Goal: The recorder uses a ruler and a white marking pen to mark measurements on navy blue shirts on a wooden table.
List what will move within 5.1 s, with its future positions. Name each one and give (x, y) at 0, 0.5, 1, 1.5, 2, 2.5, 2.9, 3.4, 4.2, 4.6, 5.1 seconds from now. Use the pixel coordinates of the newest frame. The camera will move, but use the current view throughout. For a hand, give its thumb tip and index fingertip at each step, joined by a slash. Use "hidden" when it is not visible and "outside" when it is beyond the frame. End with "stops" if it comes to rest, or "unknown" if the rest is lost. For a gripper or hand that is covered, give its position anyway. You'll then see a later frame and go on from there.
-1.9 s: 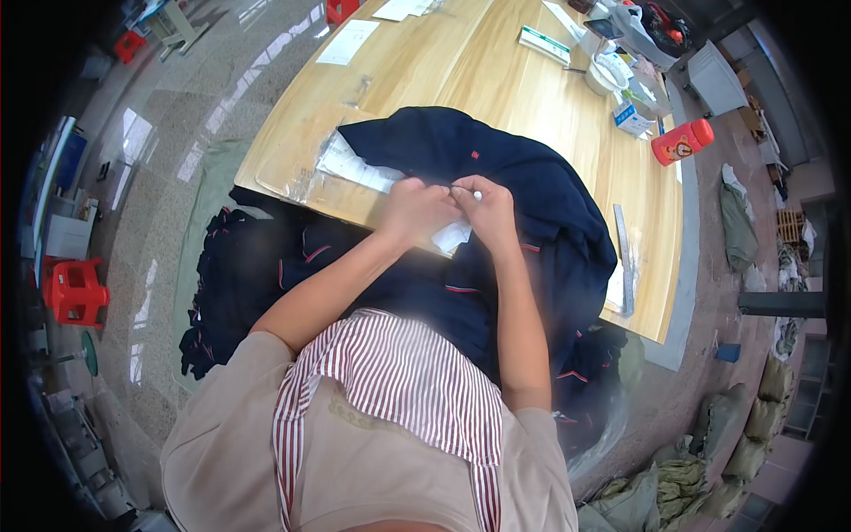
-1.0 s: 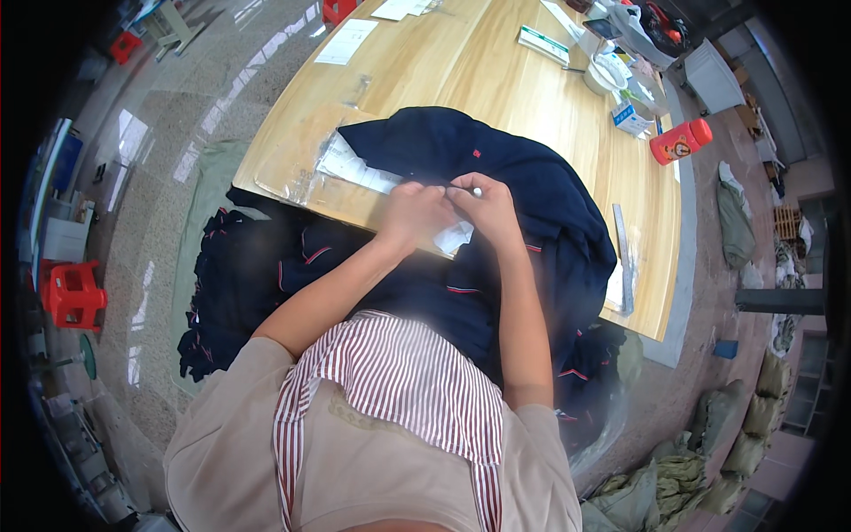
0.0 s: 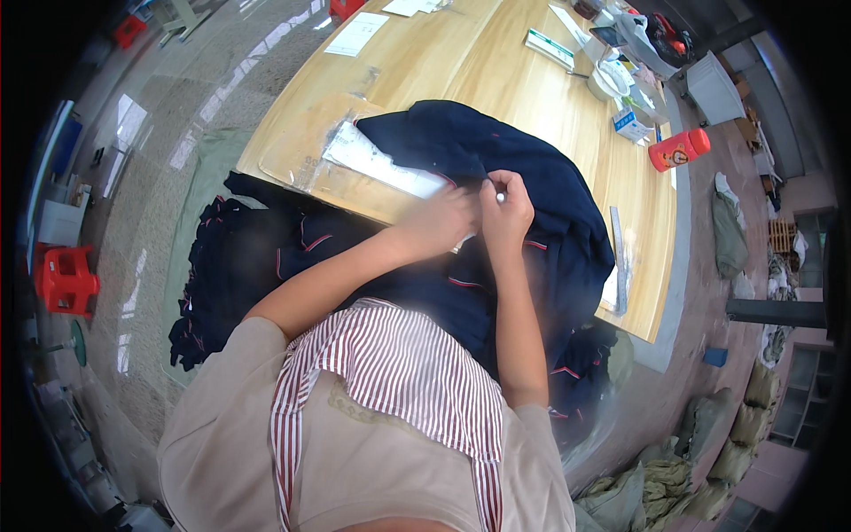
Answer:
navy blue shirt with red trim: (529, 184) (539, 173) (548, 183) (559, 184) (546, 189) (526, 176) (529, 175) (535, 184) (534, 183) (535, 184) (541, 189)
white marking pen: (500, 197) (503, 197) (493, 193) (514, 178) (503, 180) (494, 199) (490, 205) stops
left hand: (466, 223)/(483, 210) (498, 169)/(496, 155) (457, 98)/(466, 96) (426, 109)/(413, 118) (401, 107)/(390, 116) (376, 136)/(364, 143) (373, 141)/(363, 149) (372, 142)/(364, 152) (372, 142)/(364, 151) (372, 142)/(365, 151) (377, 159)/(370, 157)
right hand: (489, 182)/(494, 179) (489, 181)/(494, 179) (488, 179)/(495, 176) (514, 179)/(512, 169) (500, 177)/(505, 166) (488, 196)/(490, 189) (484, 204)/(486, 197) stops

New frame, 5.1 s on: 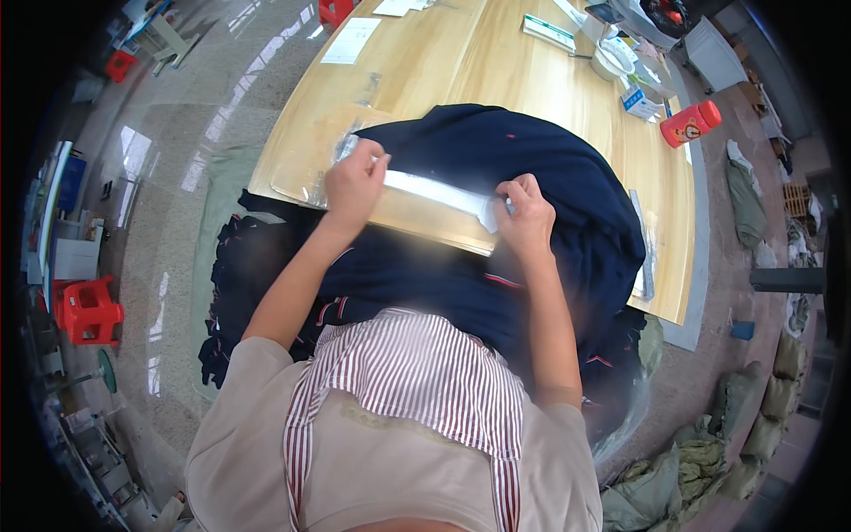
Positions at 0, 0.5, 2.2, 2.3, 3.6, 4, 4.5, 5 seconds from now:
navy blue shirt with red trim: (558, 180) (556, 181) (558, 186) (558, 186) (534, 170) (534, 170) (536, 169) (554, 183)
white marking pen: (508, 202) hidden (503, 220) (503, 220) (489, 197) (487, 195) (482, 186) (670, 220)
left hand: (389, 165)/(382, 165) (473, 183)/(479, 182) (474, 256)/(476, 196) (474, 257)/(477, 196) (476, 260)/(482, 203) (476, 259)/(481, 202) (476, 257)/(479, 200) (467, 254)/(468, 209)
right hand: (504, 201)/(504, 194) (505, 209)/(501, 203) (499, 212)/(495, 204) (499, 212)/(494, 204) (484, 198)/(483, 194) (482, 195)/(481, 191) (474, 188)/(480, 190) (656, 211)/(655, 202)

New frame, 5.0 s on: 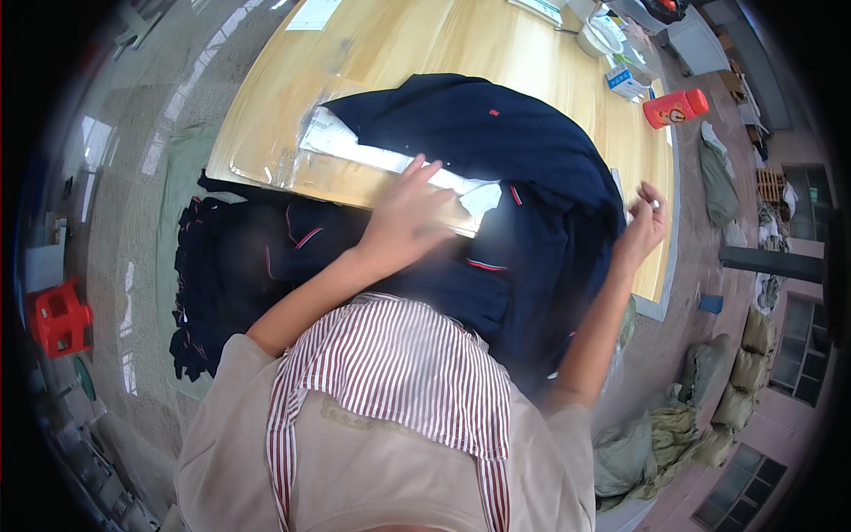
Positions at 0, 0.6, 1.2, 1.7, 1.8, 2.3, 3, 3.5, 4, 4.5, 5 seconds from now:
navy blue shirt with red trim: (539, 160) (539, 160) (539, 160) (523, 143) (524, 143) (523, 143) (524, 141) (524, 139) (549, 179) (542, 175) (562, 210)
white marking pen: (654, 205) (633, 217) (631, 209) (542, 175) (537, 174) (534, 169) (529, 160) (528, 161) (612, 182) (600, 195) (663, 229)
steel ruler: (621, 206) (632, 234) (634, 233) (525, 200) (521, 200) (517, 193) (519, 189) (518, 189) (626, 213) (618, 221) (674, 249)
left hand: (447, 234)/(449, 187) (420, 166)/(424, 163) (453, 175)/(462, 177) (455, 165)/(454, 165) (453, 165)/(453, 166) (442, 159)/(447, 166) (437, 162)/(443, 167) (435, 165)/(437, 172) (513, 94)/(498, 130) (502, 107)/(509, 109) (487, 139)/(497, 131)
right hand: (640, 195)/(640, 186) (619, 212)/(626, 213) (610, 193)/(614, 176) (529, 175)/(521, 159) (525, 174)/(518, 159) (524, 173)/(511, 158) (516, 172)/(504, 158) (513, 174)/(501, 161) (587, 170)/(583, 152) (586, 182)/(584, 169) (652, 211)/(652, 202)

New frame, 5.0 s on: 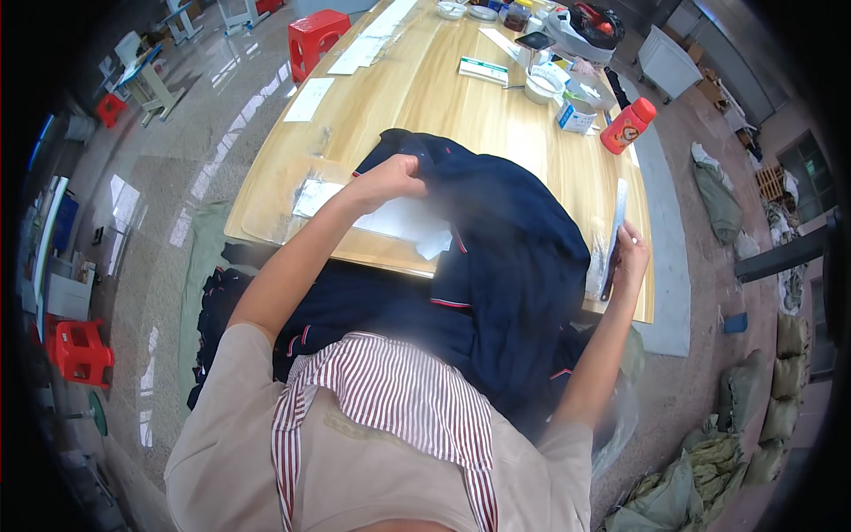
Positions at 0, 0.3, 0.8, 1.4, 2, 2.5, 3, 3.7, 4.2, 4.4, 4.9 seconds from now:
navy blue shirt with red trim: (505, 239) (504, 230) (458, 245) (410, 259) (406, 241) (410, 236) (415, 238) (442, 250) (445, 255) (441, 258) (417, 256)
white marking pen: (633, 239) (618, 245) (581, 228) (438, 242) (442, 245) (443, 247) (452, 255) (446, 338) (446, 333) (449, 330) (448, 285)
steel ruler: (616, 239) (599, 248) (551, 220) (412, 252) (415, 256) (416, 257) (422, 261) (412, 310) (428, 304) (420, 307) (422, 290)
left hand: (426, 191)/(435, 183) (423, 139)/(436, 134) (362, 222)/(395, 210) (324, 261)/(374, 231) (329, 265)/(382, 240) (332, 265)/(382, 239) (356, 285)/(367, 273) (375, 240)/(384, 276) (379, 297)/(395, 270) (370, 296)/(380, 280) (354, 303)/(369, 299)
right hand: (616, 225)/(616, 218) (605, 233)/(606, 227) (558, 219)/(555, 205) (418, 248)/(407, 239) (424, 254)/(412, 246) (426, 254)/(415, 246) (433, 262)/(423, 251) (435, 326)/(428, 312) (443, 319)/(440, 308) (437, 320)/(434, 310) (437, 287)/(427, 277)

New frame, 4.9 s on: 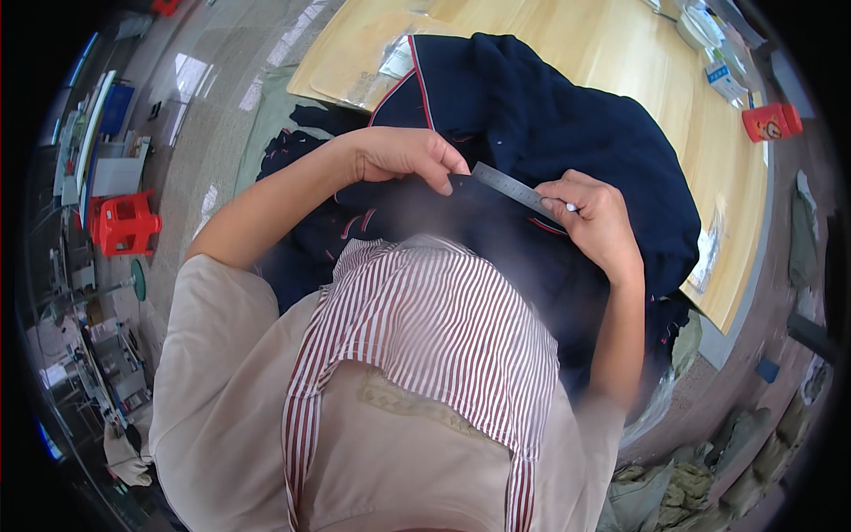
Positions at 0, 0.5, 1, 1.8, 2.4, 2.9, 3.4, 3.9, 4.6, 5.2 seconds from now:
navy blue shirt with red trim: (545, 160) (536, 139) (529, 140) (544, 141) (546, 142) (562, 139) (550, 132) (544, 136) (533, 129) (578, 158)
white marking pen: (568, 206) (578, 177) (576, 171) (562, 172) (555, 171) (546, 157) (548, 165) (549, 172) (549, 173) (752, 222)
steel ruler: (535, 201) (531, 178) (527, 182) (537, 192) (535, 191) (536, 184) (529, 189) (517, 186) (501, 176) (749, 189)
left hand: (447, 194)/(465, 192) (435, 191)/(465, 189) (437, 186)/(466, 188) (438, 192)/(464, 192) (437, 190)/(463, 191) (439, 179)/(463, 178) (431, 188)/(460, 186) (430, 190)/(460, 189) (433, 190)/(464, 189) (493, 134)/(502, 127)
right hand: (553, 203)/(545, 188) (549, 180)/(540, 167) (547, 182)/(540, 173) (541, 185)/(534, 174) (538, 184)/(527, 175) (533, 177)/(523, 173) (528, 182)/(522, 177) (529, 184)/(524, 178) (531, 184)/(523, 176) (741, 198)/(734, 186)

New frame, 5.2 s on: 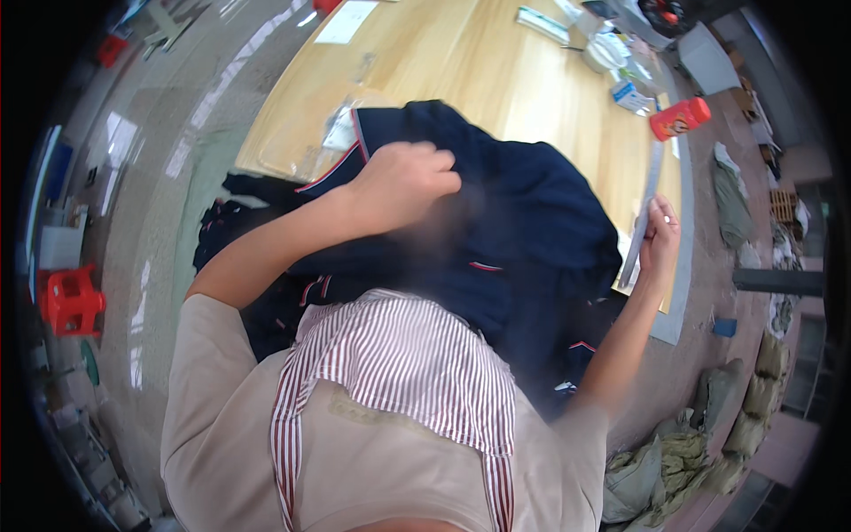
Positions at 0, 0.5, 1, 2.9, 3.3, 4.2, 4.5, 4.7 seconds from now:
navy blue shirt with red trim: (505, 206) (474, 170) (126, 253) hidden hidden hidden hidden hidden
white marking pen: (666, 218) (641, 223) (626, 206) (590, 307) (601, 392) (516, 271) (486, 268) (457, 265)
steel ruler: (645, 215) (657, 223) (619, 154) stops
navy blue shirt with red trim: hidden hidden (410, 260) (439, 266) (422, 304) (409, 269) (402, 303) (375, 294)
left hand: (431, 196)/(438, 189) outside (141, 360)/(142, 364) (259, 232)/(268, 234) (263, 241)/(266, 236) (324, 319)/(317, 318) (314, 358)/(314, 327) (247, 316)/(251, 290)
right hand: (652, 202)/(645, 193) (645, 214)/(644, 215) (630, 185)/(628, 185) (570, 302)/(573, 301) (570, 390)/(574, 394) (494, 265)/(490, 258) (338, 307)/(345, 305) (437, 307)/(446, 287)

